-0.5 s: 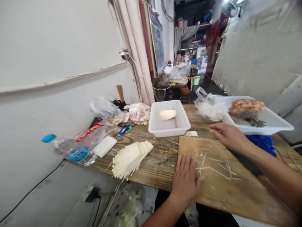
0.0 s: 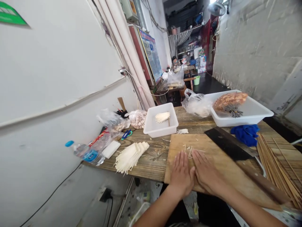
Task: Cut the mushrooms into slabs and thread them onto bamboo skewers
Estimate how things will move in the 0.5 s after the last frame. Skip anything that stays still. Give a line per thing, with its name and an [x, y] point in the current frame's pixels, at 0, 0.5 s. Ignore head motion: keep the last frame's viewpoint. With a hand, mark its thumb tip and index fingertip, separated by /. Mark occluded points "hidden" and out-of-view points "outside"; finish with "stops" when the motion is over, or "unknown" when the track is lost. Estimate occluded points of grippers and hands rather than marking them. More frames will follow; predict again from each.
loose enoki mushroom strands: [191, 151] [196, 143]
left hand: [194, 168]/[185, 154] [181, 133]/[183, 133]
right hand: [196, 166]/[192, 153] [184, 171]/[177, 158]

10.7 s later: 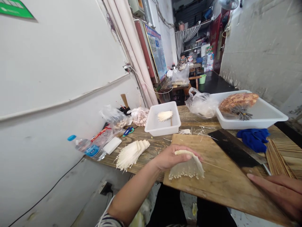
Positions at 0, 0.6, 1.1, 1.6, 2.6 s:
fan-shaped enoki mushroom slab: [187, 165] [189, 163] [190, 163] [197, 167] [204, 170]
left hand: [194, 158]/[200, 157] [198, 156]/[199, 155] [201, 158]/[202, 157] [209, 163]/[209, 159] [213, 166]/[213, 161]

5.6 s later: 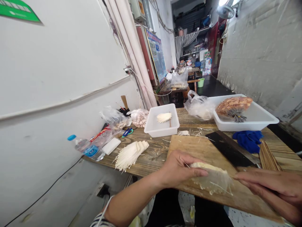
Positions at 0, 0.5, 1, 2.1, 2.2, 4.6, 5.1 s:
fan-shaped enoki mushroom slab: [212, 177] [214, 174] [214, 176] [208, 176] [207, 176] [195, 155] [195, 155]
bamboo skewer: [230, 175] [231, 169] [237, 171] [229, 170] [228, 170] [196, 169] hidden
left hand: [211, 177]/[212, 167] [215, 176]/[213, 159] [213, 174]/[213, 159] [208, 168]/[212, 170] [208, 168]/[211, 170] [182, 171]/[178, 153] [206, 182]/[196, 156]
right hand: [248, 182]/[232, 176] [243, 178]/[232, 173] [246, 182]/[236, 176] [242, 181]/[232, 176] [240, 180]/[231, 175] [207, 179]/[202, 170] [182, 178]/[190, 158]

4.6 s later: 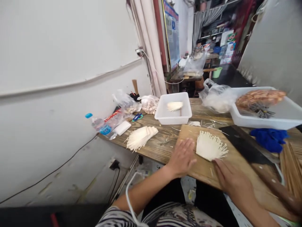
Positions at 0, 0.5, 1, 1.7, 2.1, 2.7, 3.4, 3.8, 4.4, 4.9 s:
fan-shaped enoki mushroom slab: [210, 146] [210, 146] [210, 146] [210, 146] [210, 146] [229, 139] [222, 126] [216, 132] [203, 142] [197, 147]
bamboo skewer: [213, 161] hidden hidden [220, 169] [221, 170] [248, 144] [244, 137] [242, 134] [220, 156] [215, 169]
left hand: [198, 161]/[196, 143] [224, 176]/[214, 149] [225, 177]/[214, 152] [223, 176]/[215, 153] [213, 169]/[208, 151] [199, 148]/[191, 131] [204, 128]/[203, 127] [200, 129]/[201, 130] [189, 136]/[191, 135] [190, 133]/[190, 135]
right hand: [224, 173]/[219, 164] [198, 167]/[210, 150] [228, 178]/[218, 168] [233, 180]/[223, 169] [235, 181]/[225, 171] [261, 158]/[251, 150] unknown

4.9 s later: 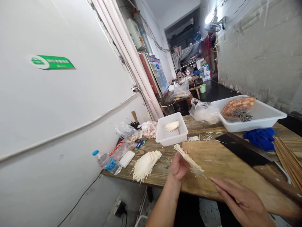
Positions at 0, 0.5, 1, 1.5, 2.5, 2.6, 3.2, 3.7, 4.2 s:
fan-shaped enoki mushroom slab: [190, 161] [198, 158] [204, 157] [199, 156] [199, 162] [201, 159] [204, 169] [208, 172] [207, 170]
bamboo skewer: [207, 177] [216, 167] [221, 183] [221, 183] [219, 161] [219, 159] [222, 169] [223, 170] [223, 166]
left hand: [182, 149]/[183, 150] [190, 149]/[190, 151] [201, 158]/[195, 147] [218, 163]/[210, 151] [206, 151]/[202, 148] [204, 147]/[199, 145] [205, 161]/[202, 155] [203, 162]/[200, 160] [208, 166]/[206, 157]
right hand: [220, 190]/[210, 181] [221, 173]/[216, 169] [251, 171]/[250, 164] [262, 177]/[261, 166] [229, 170]/[223, 170] [228, 168]/[222, 168] [228, 176]/[222, 168] [230, 176]/[221, 171] [219, 168]/[217, 173]

